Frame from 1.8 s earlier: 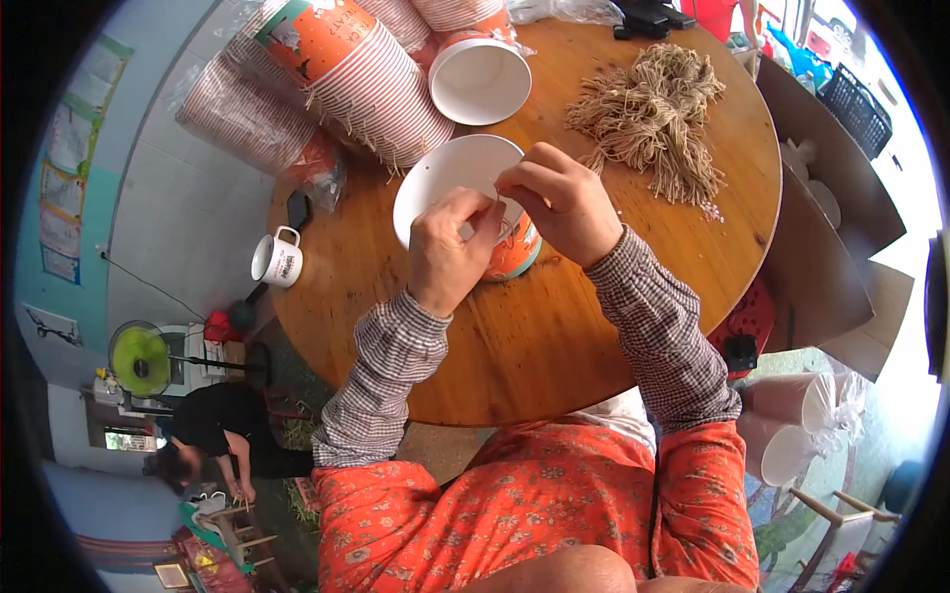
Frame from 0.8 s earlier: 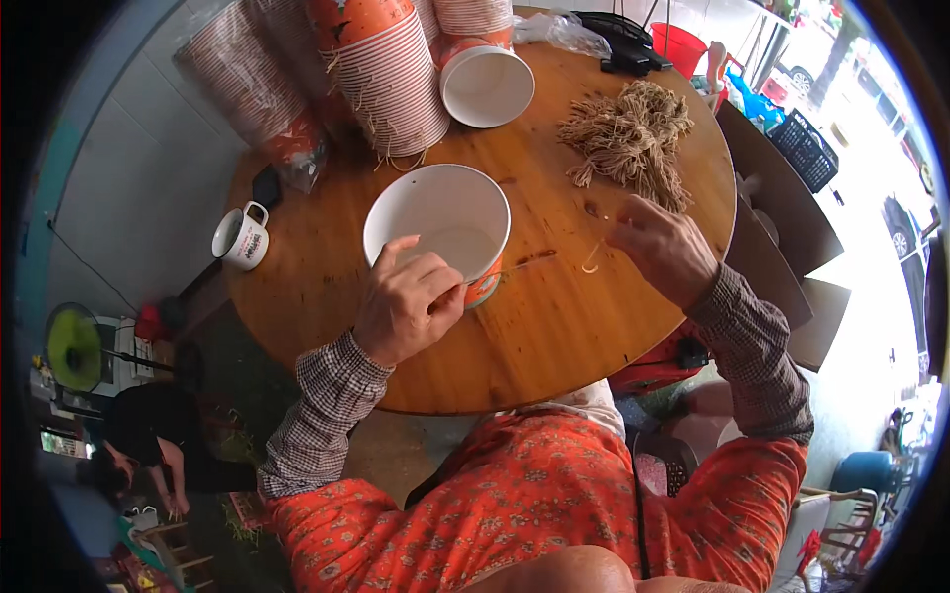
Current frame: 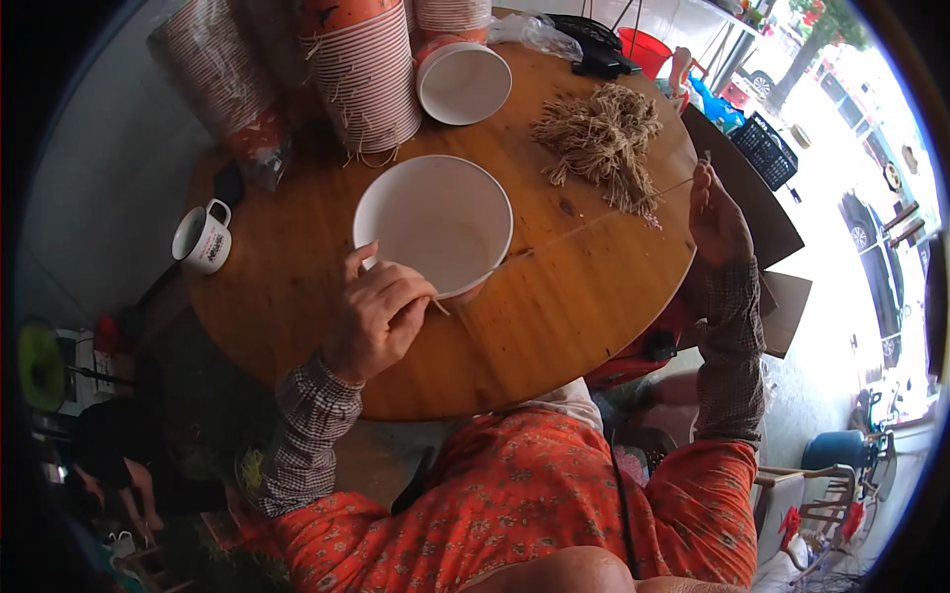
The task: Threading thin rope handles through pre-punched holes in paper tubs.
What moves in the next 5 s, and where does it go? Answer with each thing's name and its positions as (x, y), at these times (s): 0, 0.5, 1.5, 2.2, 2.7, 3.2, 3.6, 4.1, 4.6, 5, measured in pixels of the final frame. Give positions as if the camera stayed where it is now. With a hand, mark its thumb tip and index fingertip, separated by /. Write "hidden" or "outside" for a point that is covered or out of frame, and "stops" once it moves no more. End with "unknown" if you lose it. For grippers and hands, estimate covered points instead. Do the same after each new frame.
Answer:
orange paper tub: (433, 228) (461, 223) (481, 222) (455, 221) (452, 233) (456, 234) (456, 232) (432, 243) (426, 245) (440, 240)
thin rope handle: (572, 230) (527, 261) (477, 208) (471, 200) (478, 211) (480, 215) (476, 215) (482, 226) (492, 223) (518, 211)
left hand: (420, 294)/(425, 292) (468, 283)/(465, 272) (580, 314)/(586, 272) (512, 275)/(502, 236) (457, 289)/(459, 278) (461, 292)/(462, 281) (463, 292)/(467, 281) (465, 268)/(468, 260) (477, 243)/(480, 245) (494, 227)/(492, 235)
right hand: (712, 171)/(702, 161) (555, 262)/(551, 257) (460, 87)/(452, 90) (544, 232)/(538, 228) (514, 266)/(510, 265) (511, 263)/(504, 262) (501, 263)/(498, 259) (491, 268)/(495, 258) (494, 280)/(495, 256) (535, 239)/(533, 219)

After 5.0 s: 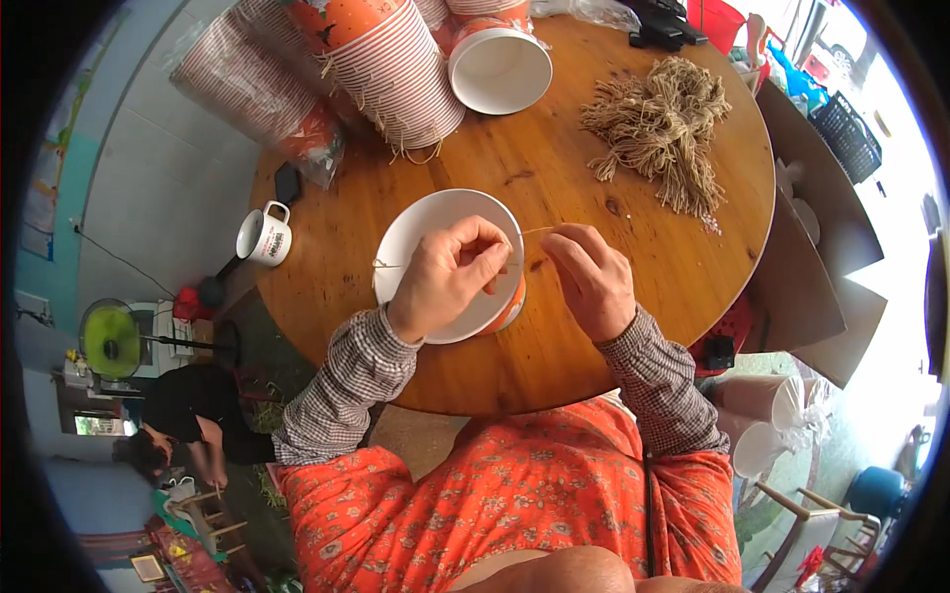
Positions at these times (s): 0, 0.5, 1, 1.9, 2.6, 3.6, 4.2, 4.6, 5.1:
orange paper tub: (448, 264) (457, 288) (463, 280) (452, 262) (455, 249) (457, 246) (484, 237) (469, 234) (480, 236)
thin rope handle: (531, 231) (484, 308) (475, 319) (462, 249) (500, 298) (505, 280) (505, 254) (484, 246) (486, 220)
left hand: (502, 251)/(502, 258) (463, 300)/(460, 296) (450, 321)/(447, 316) (474, 310)/(474, 299) (485, 293)/(496, 292) (495, 296)/(500, 291) (467, 280)/(477, 271) (460, 252)/(470, 239) (476, 264)/(466, 226)
right hand: (553, 258)/(548, 239) (567, 323)/(569, 313) (527, 343)/(508, 323) (490, 303)/(481, 293) (534, 293)/(536, 268) (524, 274)/(527, 268) (536, 252)/(535, 249) (511, 268)/(502, 260) (491, 262)/(486, 250)

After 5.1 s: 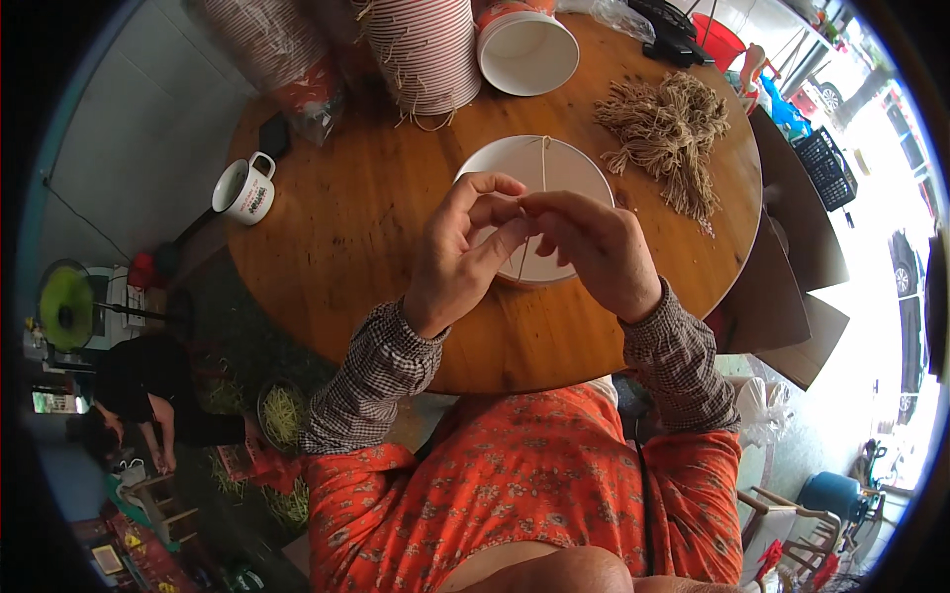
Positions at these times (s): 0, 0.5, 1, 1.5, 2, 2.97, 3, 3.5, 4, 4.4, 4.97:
orange paper tub: (533, 200) (534, 204) (539, 208) (538, 205) (542, 213) (544, 219) (543, 220) (547, 224) (546, 212) (527, 179) (538, 210)
thin rope handle: (542, 185) (553, 197) (557, 199) (550, 201) (569, 195) (551, 215) (555, 217) (584, 220) (607, 226) (570, 230) (435, 189)
left hand: (527, 228)/(518, 189) (519, 226)/(513, 204) (525, 240)/(528, 223) (519, 220)/(536, 225) (539, 249)/(544, 238) (540, 242)/(538, 224) (539, 241)/(537, 225) (524, 286)/(520, 283) (533, 284)/(534, 276) (523, 233)/(524, 220) (432, 174)/(437, 167)
right hand: (540, 228)/(534, 215) (545, 238)/(545, 227) (551, 239)/(553, 230) (550, 246)/(551, 223) (559, 236)/(561, 227) (558, 230)/(561, 212) (557, 235)/(560, 213) (636, 182)/(632, 156) (639, 209)/(635, 191) (590, 294)/(584, 273) (616, 193)/(619, 166)

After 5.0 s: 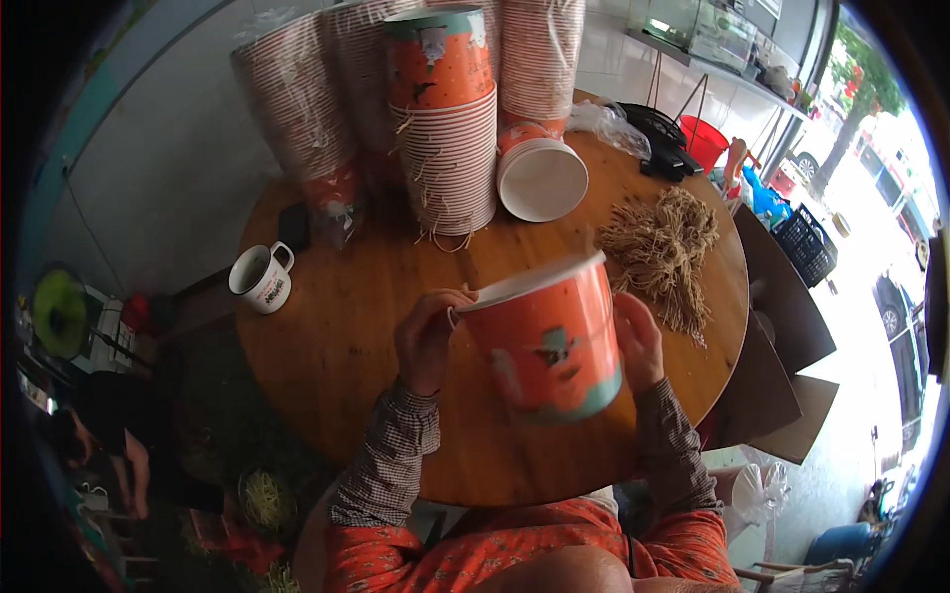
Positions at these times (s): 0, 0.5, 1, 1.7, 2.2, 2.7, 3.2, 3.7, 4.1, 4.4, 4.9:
orange paper tub: (546, 338) (448, 348) (473, 4) (421, 45) (421, 62) (435, 63) stops
thin rope handle: (454, 317) (449, 344) (440, 227) (435, 94) hidden hidden hidden hidden hidden hidden hidden
orange paper tub: (542, 181) (542, 181) (542, 181) (542, 181) (542, 181) (536, 183) (548, 189) (538, 200) (559, 221) (523, 269) (499, 264)
left hand: (458, 307)/(463, 301) (393, 285)/(405, 272) (460, 279)/(470, 274) (463, 295)/(472, 294) (448, 296)/(459, 294) (458, 297)/(468, 296) (478, 292)/(484, 291) (505, 250)/(495, 222) (525, 282)/(510, 244) (527, 319)/(526, 300) (511, 316)/(527, 302)
right hand: (617, 320)/(620, 294) (543, 299)/(543, 302) (517, 37)/(515, 38) outside (458, 19)/(472, 3) (561, 156)/(562, 139) (571, 150)/(570, 144) (572, 162)/(572, 151) (597, 209)/(596, 193) (620, 248)/(618, 246) (611, 289)/(612, 287)

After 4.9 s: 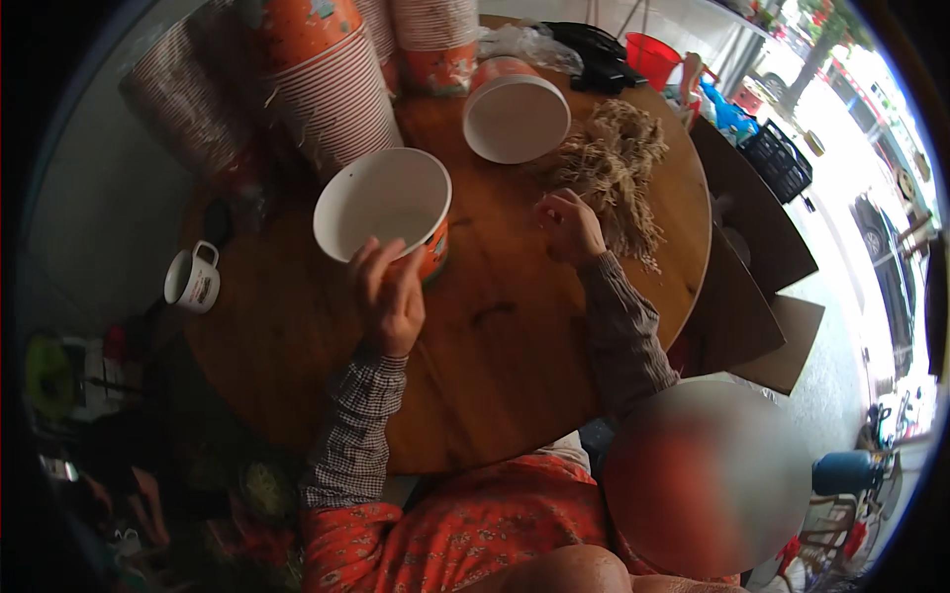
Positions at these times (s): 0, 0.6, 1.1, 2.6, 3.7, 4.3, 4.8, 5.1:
orange paper tub: (386, 211) (388, 216) (388, 216) (388, 216) (391, 234) (381, 263) stops
thin rope handle: hidden (529, 250) (521, 257) (525, 256) (527, 259) (522, 259) (529, 249) (542, 232)
left hand: (409, 265)/(418, 247) (432, 280)/(454, 292) (435, 279)/(443, 283) (448, 288)/(443, 286) (424, 276)/(426, 258) (428, 270)/(435, 259) (423, 254)/(425, 264) (450, 259)/(457, 243)
right hand: (542, 216)/(544, 213) (473, 296)/(472, 292) (461, 295)/(462, 292) (463, 294)/(470, 288) (448, 276)/(450, 271) (444, 282)/(448, 278) (460, 285)/(461, 279) (496, 261)/(492, 248)

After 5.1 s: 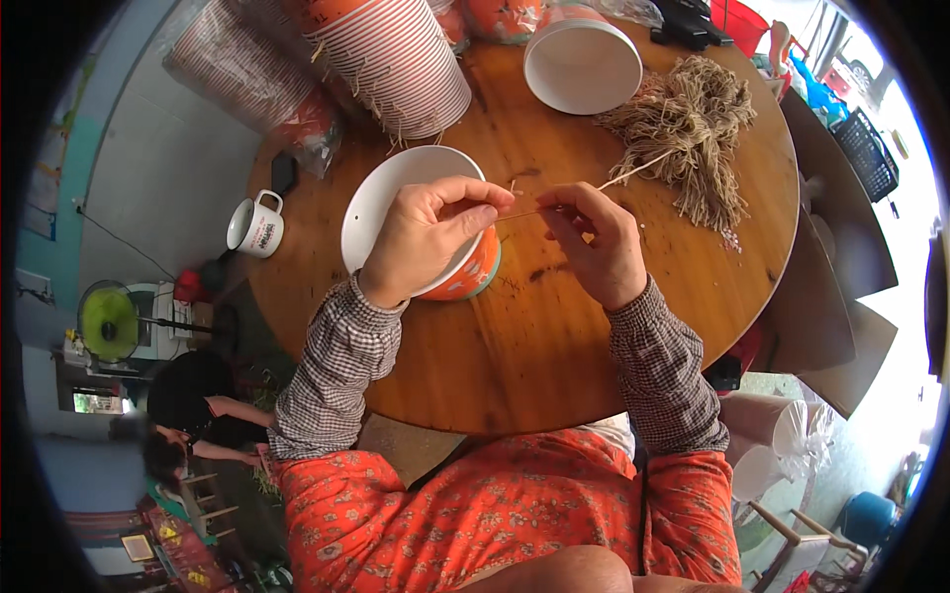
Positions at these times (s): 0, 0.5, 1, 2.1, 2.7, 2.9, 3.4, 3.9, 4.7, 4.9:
orange paper tub: (420, 219) (442, 206) (476, 212) (484, 213) stops
thin rope handle: (601, 187) (627, 177) (636, 188) (633, 177) (571, 279) (574, 279) (539, 237) (535, 231) (545, 246) (564, 264)
left hand: (494, 210)/(504, 193) (534, 230)/(539, 203) (546, 233)/(548, 181) (533, 228)/(539, 201) (543, 217)/(545, 207) (547, 214)/(545, 201) (533, 208)/(527, 197) (522, 215)/(530, 206) (528, 198)/(547, 206) (539, 213)/(552, 216)
right hand: (549, 216)/(545, 201) (551, 211)/(560, 190) (547, 211)/(556, 189) (573, 197)/(573, 196) (555, 222)/(558, 209) (555, 217)/(557, 206) (542, 220)/(546, 212) (549, 226)/(554, 215) (554, 218)/(551, 199) (560, 213)/(556, 199)

